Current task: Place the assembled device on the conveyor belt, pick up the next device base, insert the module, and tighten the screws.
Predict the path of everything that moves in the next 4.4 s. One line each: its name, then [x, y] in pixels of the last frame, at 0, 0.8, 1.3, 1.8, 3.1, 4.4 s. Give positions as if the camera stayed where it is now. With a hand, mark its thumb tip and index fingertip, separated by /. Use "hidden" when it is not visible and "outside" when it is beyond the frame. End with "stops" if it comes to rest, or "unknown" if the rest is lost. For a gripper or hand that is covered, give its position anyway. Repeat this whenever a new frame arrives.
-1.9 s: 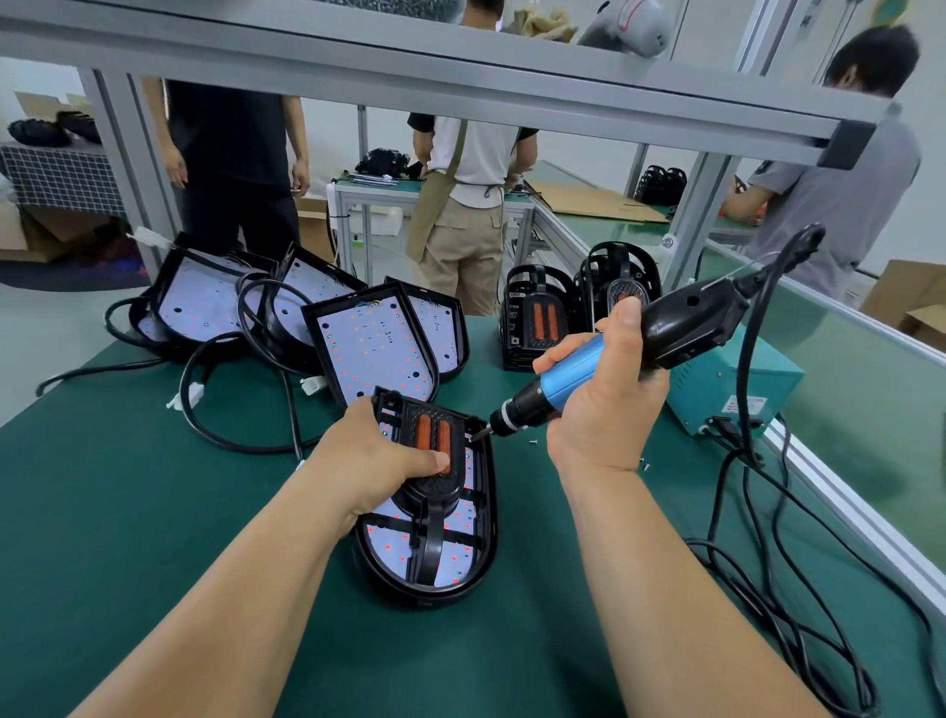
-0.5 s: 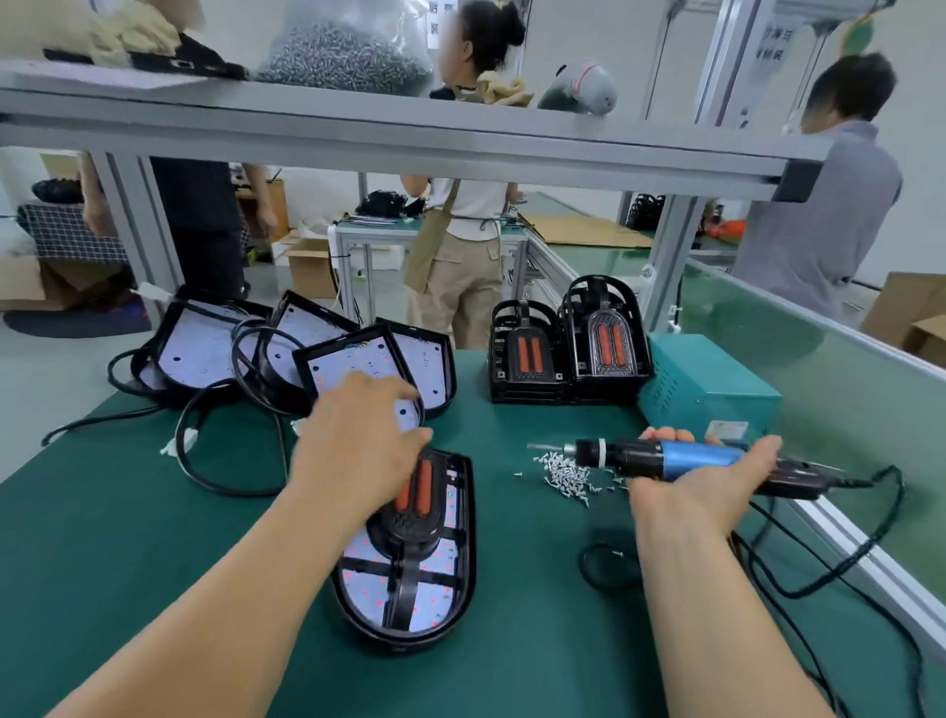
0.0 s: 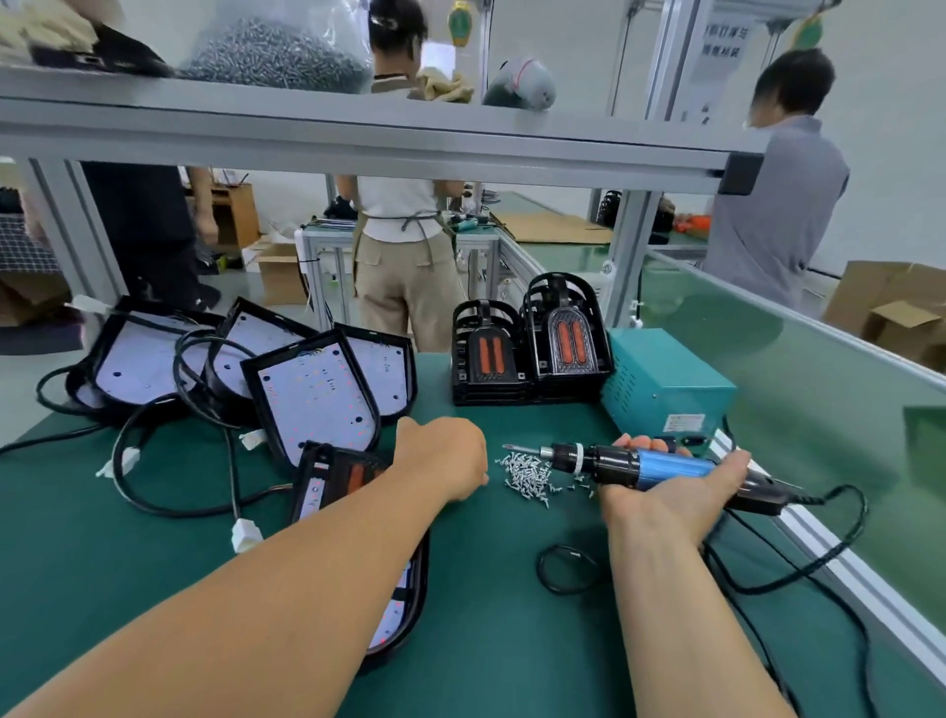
blue and black electric screwdriver: [656, 460] [668, 463] [664, 464] [668, 459] [613, 434] [436, 344]
small silver screw: [482, 465] [499, 443] [496, 447] [499, 452] [434, 462] [293, 465]

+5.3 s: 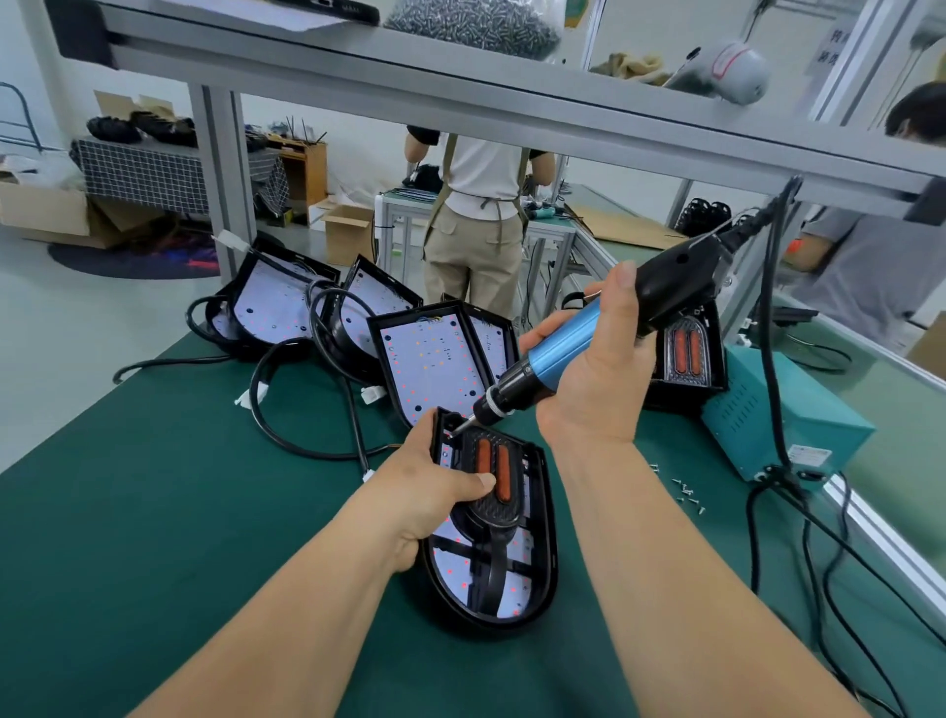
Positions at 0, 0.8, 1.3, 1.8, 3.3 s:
blue and black electric screwdriver: [594, 329] [588, 348] [588, 353] [698, 388] [812, 520]
assembled black lamp with orange strips and cable: [491, 518] [486, 515] [486, 517] [488, 515] [475, 485]
left hand: [485, 492]/[471, 434] [491, 490]/[458, 426] [489, 489]/[467, 431] [492, 489]/[486, 444] [639, 502]/[641, 503]
right hand: [613, 267]/[588, 295] [602, 290]/[576, 319] [606, 296]/[583, 322] [773, 329]/[708, 352] [888, 500]/[814, 493]

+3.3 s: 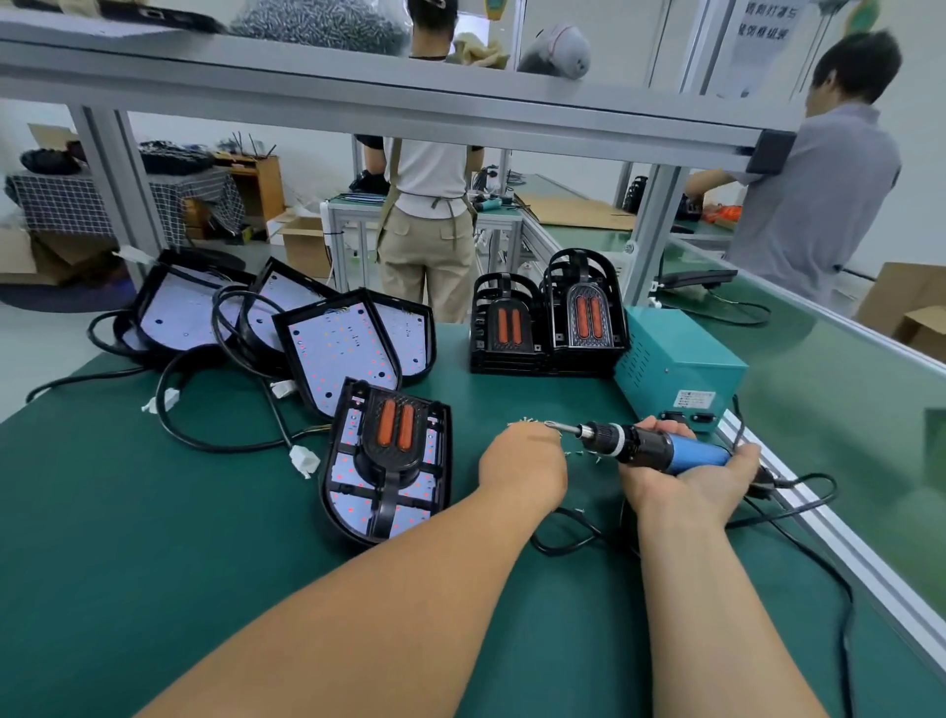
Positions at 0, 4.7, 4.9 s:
blue and black electric screwdriver: [687, 454] [605, 398] [575, 388]
assembled black lamp with orange strips and cable: [387, 462] [420, 409] [408, 415]
left hand: [541, 460]/[546, 461] [433, 468]/[391, 355] [432, 454]/[403, 380]
right hand: [746, 427]/[687, 430] [628, 339]/[603, 350] [583, 341]/[557, 337]

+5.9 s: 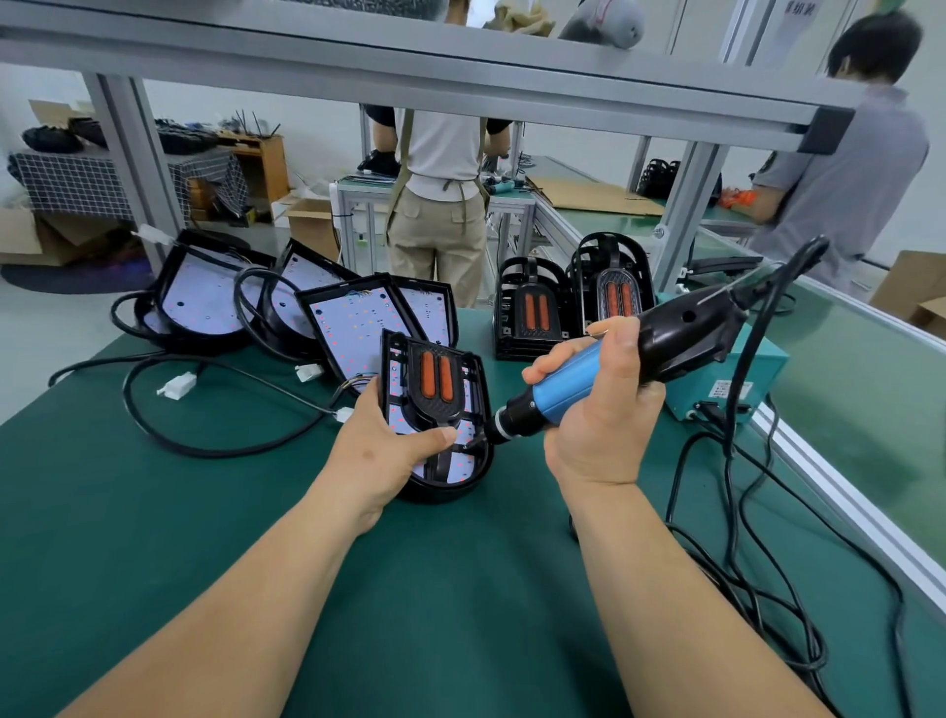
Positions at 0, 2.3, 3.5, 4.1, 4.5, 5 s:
blue and black electric screwdriver: [603, 367] [740, 436] [707, 445] [644, 441] [658, 444] [659, 454]
assembled black lamp with orange strips and cable: [435, 415] [448, 444] stops
left hand: [457, 439]/[433, 389] [588, 453]/[589, 452] [332, 408]/[381, 369] [330, 436]/[321, 427] [325, 307]/[309, 330] [194, 49]/[261, 70]
right hand: [612, 316]/[571, 347] [832, 419]/[753, 416] [764, 400]/[724, 411] [629, 423]/[633, 420] [631, 415]/[646, 461] [672, 386]/[698, 444]

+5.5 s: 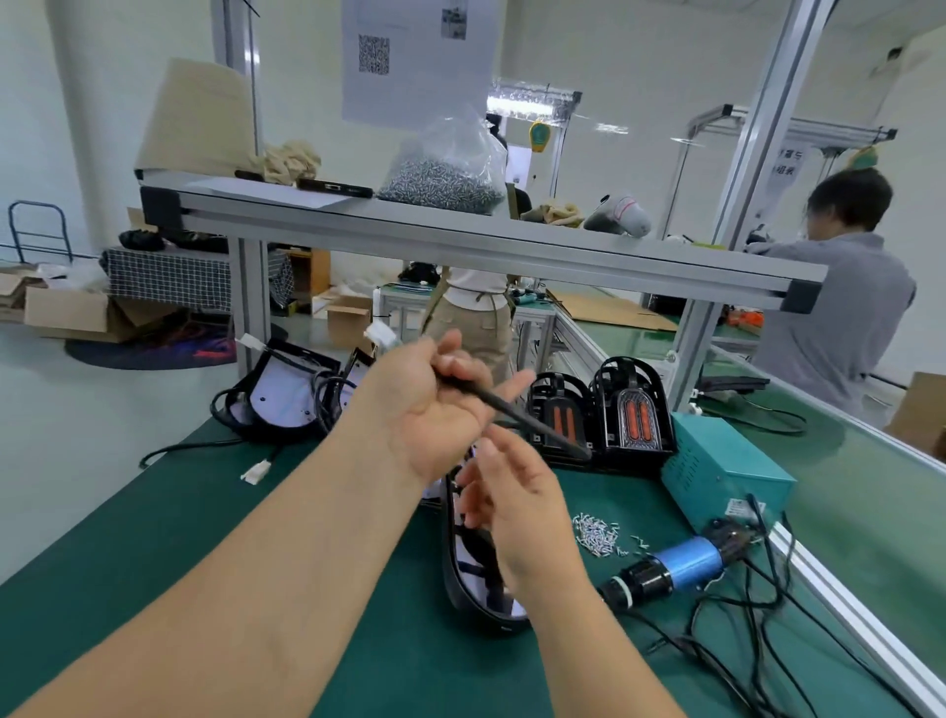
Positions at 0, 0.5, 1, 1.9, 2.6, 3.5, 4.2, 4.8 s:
assembled black lamp with orange strips and cable: [476, 551] [476, 551] [490, 543] [525, 484] [814, 554] hidden hidden hidden
left hand: [442, 334]/[462, 334] [404, 494]/[416, 499] [466, 526]/[482, 508] [422, 444]/[442, 455] [705, 475]/[712, 475] outside [925, 591]/[901, 520] [432, 489]/[415, 449]
right hand: [477, 450]/[463, 432] [573, 494]/[560, 490] [564, 507]/[549, 491] [579, 480]/[563, 461] [901, 574]/[880, 540] unknown

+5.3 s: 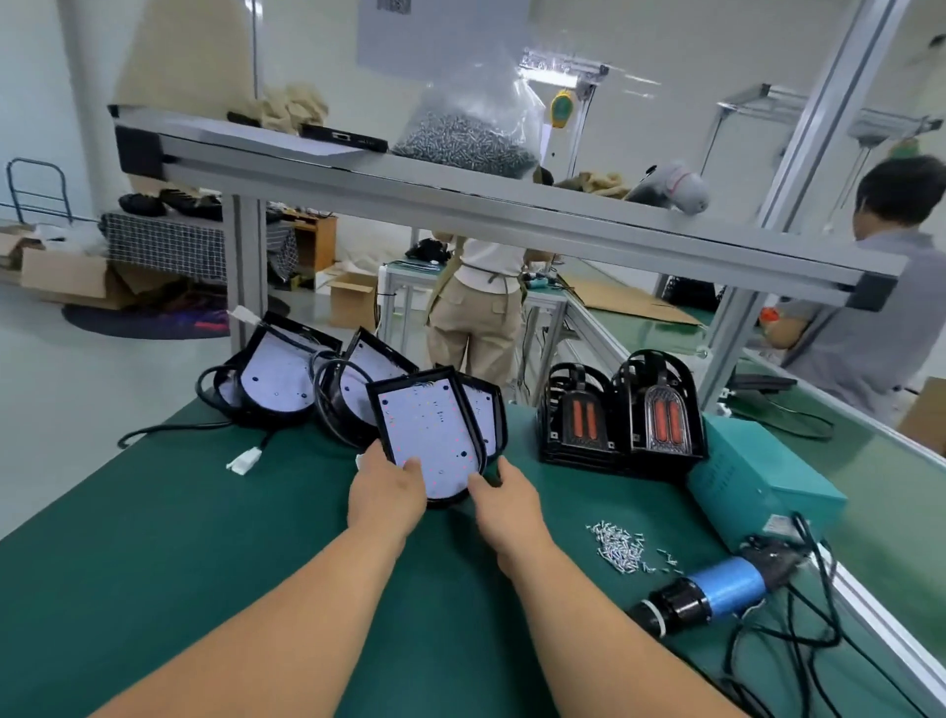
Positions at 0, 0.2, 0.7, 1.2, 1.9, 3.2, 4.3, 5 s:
black lamp base with white LED board: [429, 435] [433, 442] [469, 521] [470, 570] [475, 571] [477, 577] [470, 487] [459, 490]
black module frame with orange strips: [579, 415] [579, 415] [579, 415] [579, 415] [573, 411] [479, 556] [462, 473] [450, 480]
left hand: [407, 456]/[398, 440] [404, 473]/[399, 433] [390, 431]/[438, 474] [424, 466]/[459, 503] [428, 466]/[439, 477] [425, 465]/[466, 490] [477, 490]/[475, 462] [427, 448]/[436, 441]
right hand: [472, 476]/[473, 454] [480, 467]/[479, 456] [518, 486]/[518, 515] [552, 433]/[554, 453] [559, 422]/[595, 422] [515, 522]/[431, 507] [531, 482]/[518, 482] [485, 526]/[496, 504]

